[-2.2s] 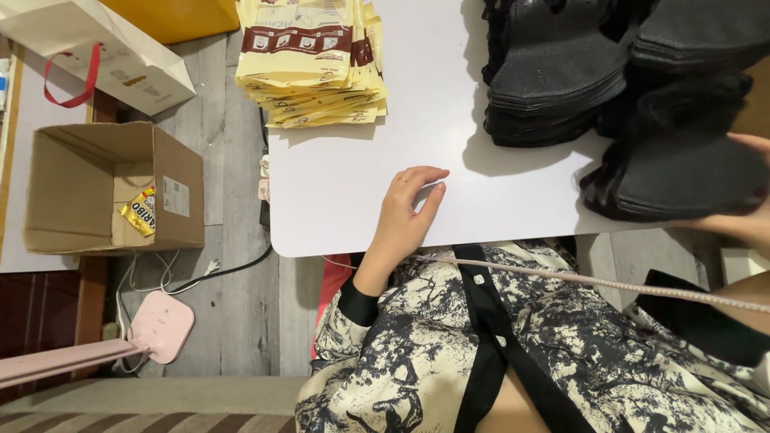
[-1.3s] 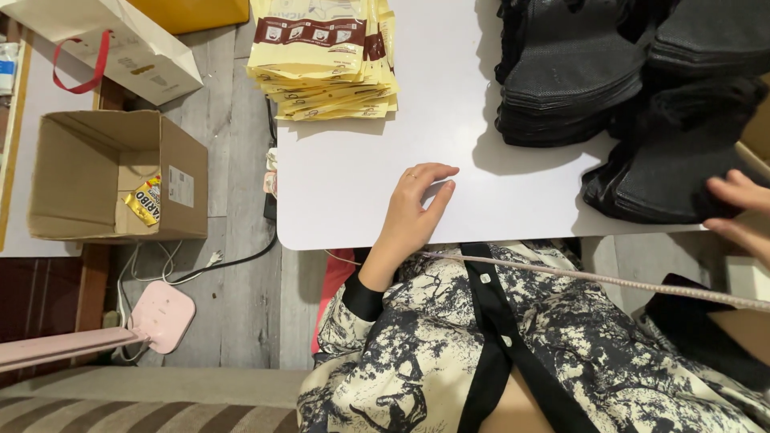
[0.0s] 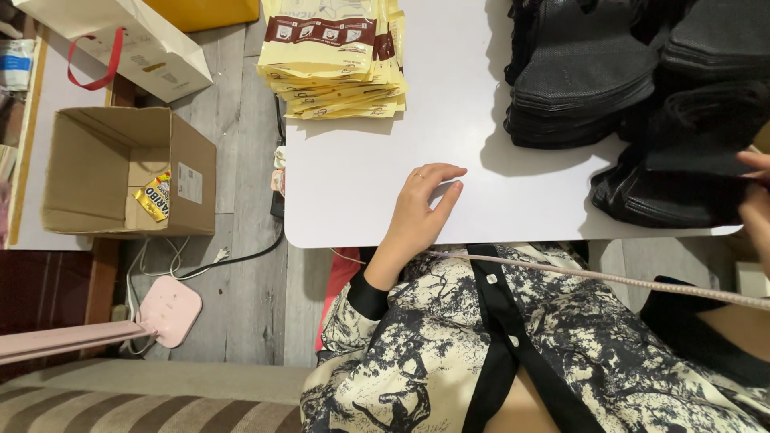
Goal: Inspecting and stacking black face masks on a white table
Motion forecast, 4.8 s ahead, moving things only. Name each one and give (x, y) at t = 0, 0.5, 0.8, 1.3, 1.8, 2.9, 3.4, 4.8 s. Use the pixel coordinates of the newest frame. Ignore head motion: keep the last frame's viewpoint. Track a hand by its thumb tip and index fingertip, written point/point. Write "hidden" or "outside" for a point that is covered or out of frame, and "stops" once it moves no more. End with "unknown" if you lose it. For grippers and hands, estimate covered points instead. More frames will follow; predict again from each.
black face mask: (698, 150) (577, 173) (476, 191) (464, 174) (464, 177) (468, 176) hidden hidden
black face mask: hidden (694, 179) (694, 179) (694, 179) (694, 179) hidden (481, 170) (479, 175)
left hand: (458, 186)/(464, 174) (461, 187)/(466, 175) (463, 212)/(470, 210) (442, 187)/(446, 197) (439, 181)/(427, 202) (439, 178)/(451, 168) (440, 181)/(453, 168) (432, 182)/(443, 169)

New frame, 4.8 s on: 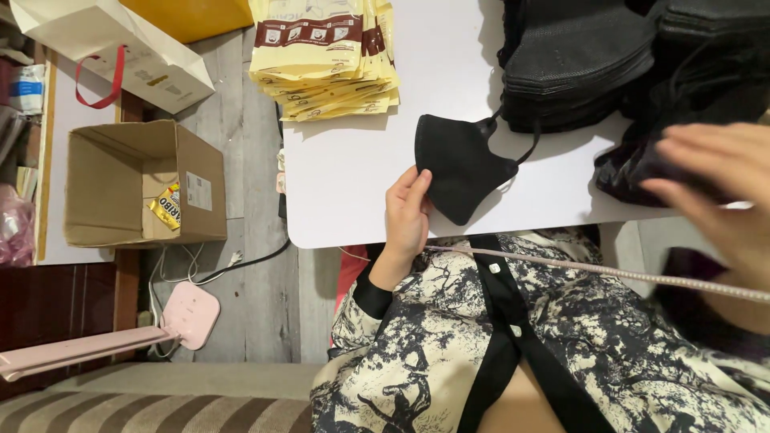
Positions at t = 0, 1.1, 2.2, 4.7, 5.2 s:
black face mask: hidden hidden (687, 161) (687, 161) (600, 165)
left hand: (427, 173)/(438, 159) (430, 173)/(440, 159) (448, 178)/(454, 164) (438, 176)/(449, 160) (439, 178)/(450, 163)

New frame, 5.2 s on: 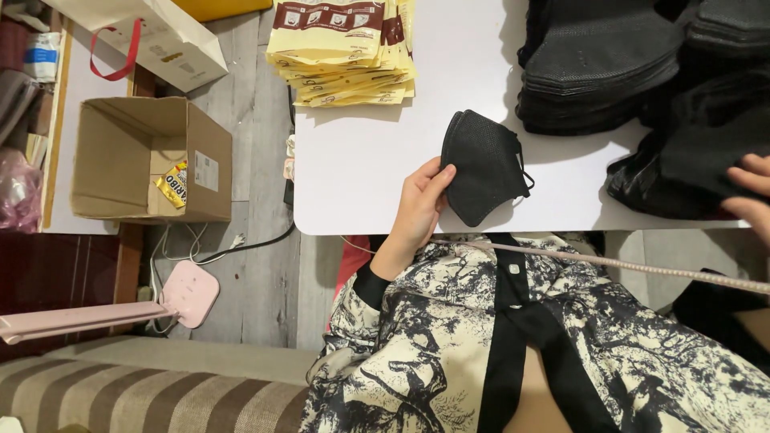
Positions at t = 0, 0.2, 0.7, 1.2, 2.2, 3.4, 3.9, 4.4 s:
black face mask: (623, 165) (590, 164) (517, 163) (499, 155) (505, 169) (491, 168) stops
black face mask: hidden hidden (694, 165) (694, 165) (694, 165) (694, 165) (693, 156) (691, 149)
left hand: (452, 170)/(464, 156) (451, 166)/(460, 152) (468, 174)/(475, 155) (465, 172)/(475, 151) (467, 192)/(488, 167) (468, 177)/(472, 152) stops

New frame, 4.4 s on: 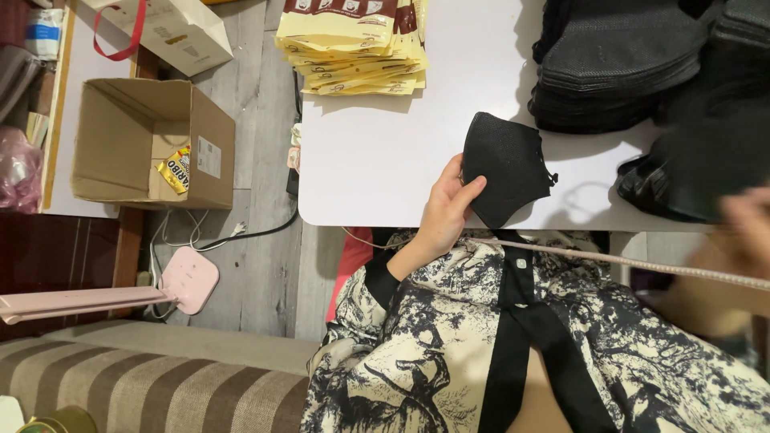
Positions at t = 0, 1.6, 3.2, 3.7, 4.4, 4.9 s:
black face mask: (712, 156) (503, 153) (497, 161) (497, 160) (484, 173) hidden
black face mask: hidden (712, 171) hidden hidden (535, 148) (512, 145)
left hand: (479, 176)/(481, 148) (462, 164)/(483, 143) (466, 163)/(477, 139) (465, 162)/(478, 138) (473, 166)/(482, 141) (459, 160)/(479, 142)
right hand: (688, 201)/(676, 200) (497, 213)/(480, 189) unknown

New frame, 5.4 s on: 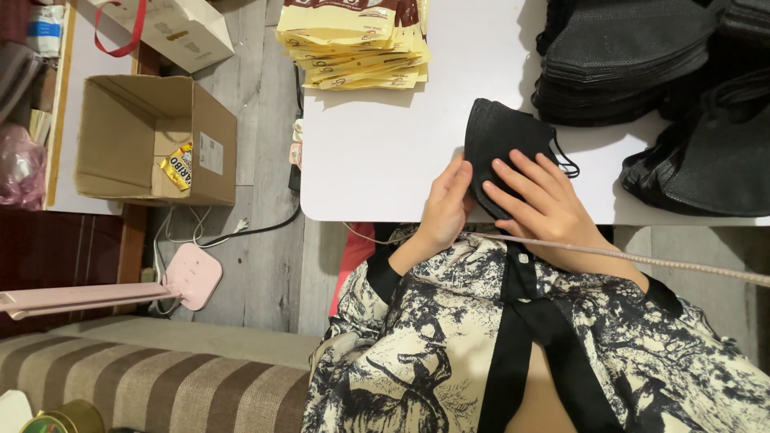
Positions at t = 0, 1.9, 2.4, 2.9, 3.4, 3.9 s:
black face mask: (719, 171) hidden hidden (700, 139) (514, 146) (505, 146)
left hand: (466, 161)/(484, 143) (472, 161)/(477, 139) (469, 160)/(475, 137) (462, 157)/(471, 136) stops

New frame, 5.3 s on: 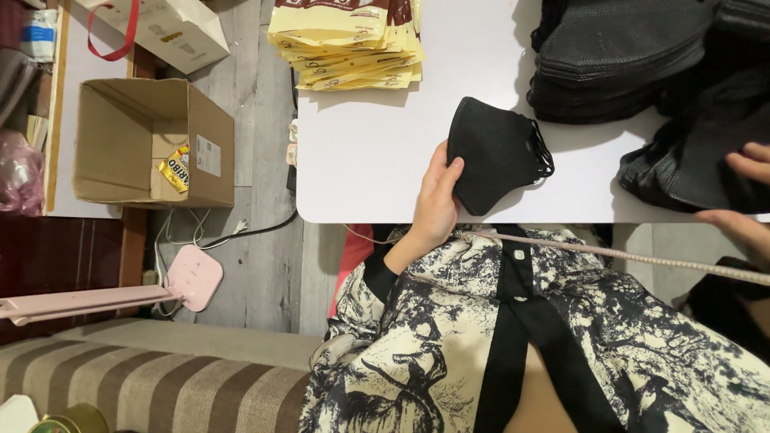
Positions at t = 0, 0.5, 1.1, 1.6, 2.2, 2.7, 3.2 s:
black face mask: (492, 154) (492, 155) (494, 156) (465, 134) hidden hidden hidden
black face mask: (716, 166) (701, 160) (686, 155) (516, 147) (505, 145) (509, 163) (517, 163)
left hand: (458, 159)/(462, 135) (455, 160)/(460, 135) (456, 162)/(461, 136) (462, 164)/(464, 135) (453, 163)/(462, 134) (474, 182)/(489, 153) (481, 186)/(488, 149)

